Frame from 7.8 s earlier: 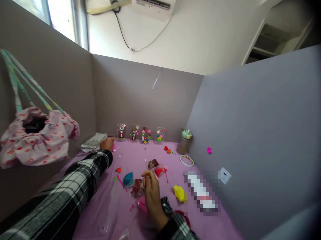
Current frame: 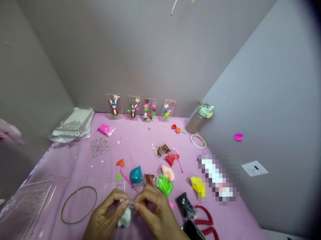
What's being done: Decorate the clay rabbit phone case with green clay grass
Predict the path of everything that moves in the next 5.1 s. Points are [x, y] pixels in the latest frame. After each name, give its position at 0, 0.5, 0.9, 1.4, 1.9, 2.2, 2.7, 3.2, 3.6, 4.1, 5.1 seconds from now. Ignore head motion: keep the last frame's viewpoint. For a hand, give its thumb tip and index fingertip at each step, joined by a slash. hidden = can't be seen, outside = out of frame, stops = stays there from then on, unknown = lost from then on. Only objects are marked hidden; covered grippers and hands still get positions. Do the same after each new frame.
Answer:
bag of white clay: [125, 215] [132, 205] [167, 171] [169, 172] stops
orange clay scrap: [120, 163] [120, 163] [120, 163] [121, 163] [119, 147] [118, 140] [126, 137] [143, 144] [151, 143] [144, 142] hidden
small green clay scrap: [119, 177] [119, 177] [121, 171] [122, 165] hidden hidden hidden hidden hidden hidden hidden
left hand: [129, 200]/[127, 207] [120, 188]/[119, 194] [122, 177]/[119, 182] [124, 159]/[120, 161] [120, 139]/[118, 136] [121, 141]/[119, 137] [132, 140]/[131, 137] [147, 146]/[146, 143] [155, 145]/[155, 141] [150, 146]/[148, 144] [158, 192]/[159, 196]
right hand: [133, 203]/[134, 214] [145, 191]/[142, 197] [178, 168]/[176, 159] [171, 180]/[164, 177] [164, 189]/[156, 187] [164, 192]/[156, 188] [159, 204]/[150, 202] [152, 210]/[142, 208] [153, 207]/[142, 204] [164, 184]/[151, 186] [162, 188]/[151, 190]

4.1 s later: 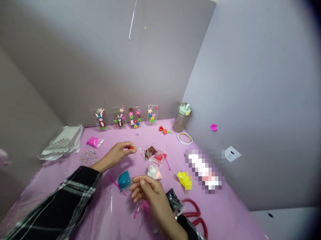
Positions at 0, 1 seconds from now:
left hand: [136, 150]/[135, 148] [141, 190]/[141, 193]

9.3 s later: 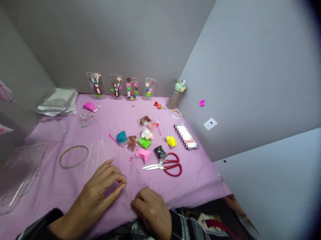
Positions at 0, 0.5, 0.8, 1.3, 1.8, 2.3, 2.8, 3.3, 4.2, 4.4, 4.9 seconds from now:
bag of reddish-brown clay: [132, 142] [132, 142] [132, 142] [132, 142] [132, 142] [132, 142] [131, 140] [123, 141] [121, 147] [122, 147] [123, 147]
bag of teal clay: [121, 137] [121, 137] [121, 137] [121, 137] [121, 137] [122, 133] [118, 123] stops
left hand: [121, 183]/[124, 185] [146, 202]/[151, 208] [144, 198]/[149, 206] [140, 182]/[148, 183] [127, 162]/[130, 163] [122, 136]/[124, 126] [125, 146]/[129, 140] [121, 139]/[122, 142] [118, 138]/[119, 141] [122, 144]/[124, 143] [120, 146]/[123, 145]
right hand: [131, 208]/[132, 208] [147, 199]/[141, 207] [152, 204]/[144, 204] [178, 220]/[182, 227] unknown

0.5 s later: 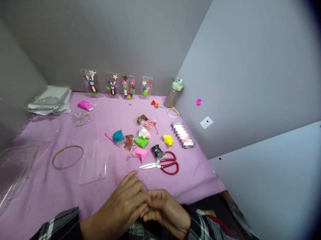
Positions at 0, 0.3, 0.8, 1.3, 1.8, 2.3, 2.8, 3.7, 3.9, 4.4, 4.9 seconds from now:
bag of reddish-brown clay: [129, 141] [129, 141] [129, 141] [129, 141] [129, 141] [128, 139] [120, 140] [117, 146] stops
bag of teal clay: [118, 137] [118, 137] [118, 137] [118, 137] [119, 132] [115, 122] stops
left hand: [144, 201]/[148, 207] [141, 196]/[147, 205] [137, 181]/[146, 181] [124, 162]/[127, 162] [119, 135]/[121, 125] [122, 145]/[126, 140] [117, 138]/[118, 141] [115, 137]/[116, 140] [118, 143]/[121, 142] [117, 145]/[120, 144] [117, 142]/[119, 147]
right hand: [145, 198]/[139, 206] [150, 203]/[141, 203] [175, 217]/[179, 224] unknown

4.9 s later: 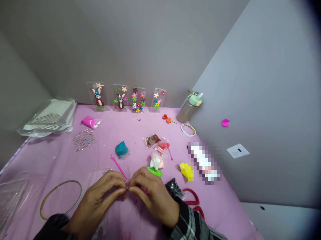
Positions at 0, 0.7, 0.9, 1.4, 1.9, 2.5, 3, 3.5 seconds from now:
bag of reddish-brown clay: [124, 194] [129, 197] [134, 195] [130, 196] [128, 193] [128, 194] [122, 196] [128, 191]
left hand: [123, 186]/[126, 195] [127, 191]/[133, 191] [128, 192]/[135, 191] [126, 189]/[124, 191] [125, 185]/[125, 189] [126, 183]/[123, 183] [122, 183]/[120, 183] [125, 187]/[124, 196]
right hand: [130, 188]/[128, 192] [133, 185]/[130, 191] [134, 184]/[131, 191] [133, 184]/[133, 184] [132, 184]/[131, 191] [134, 179]/[131, 189] [129, 189]/[130, 194] [128, 191]/[131, 194]

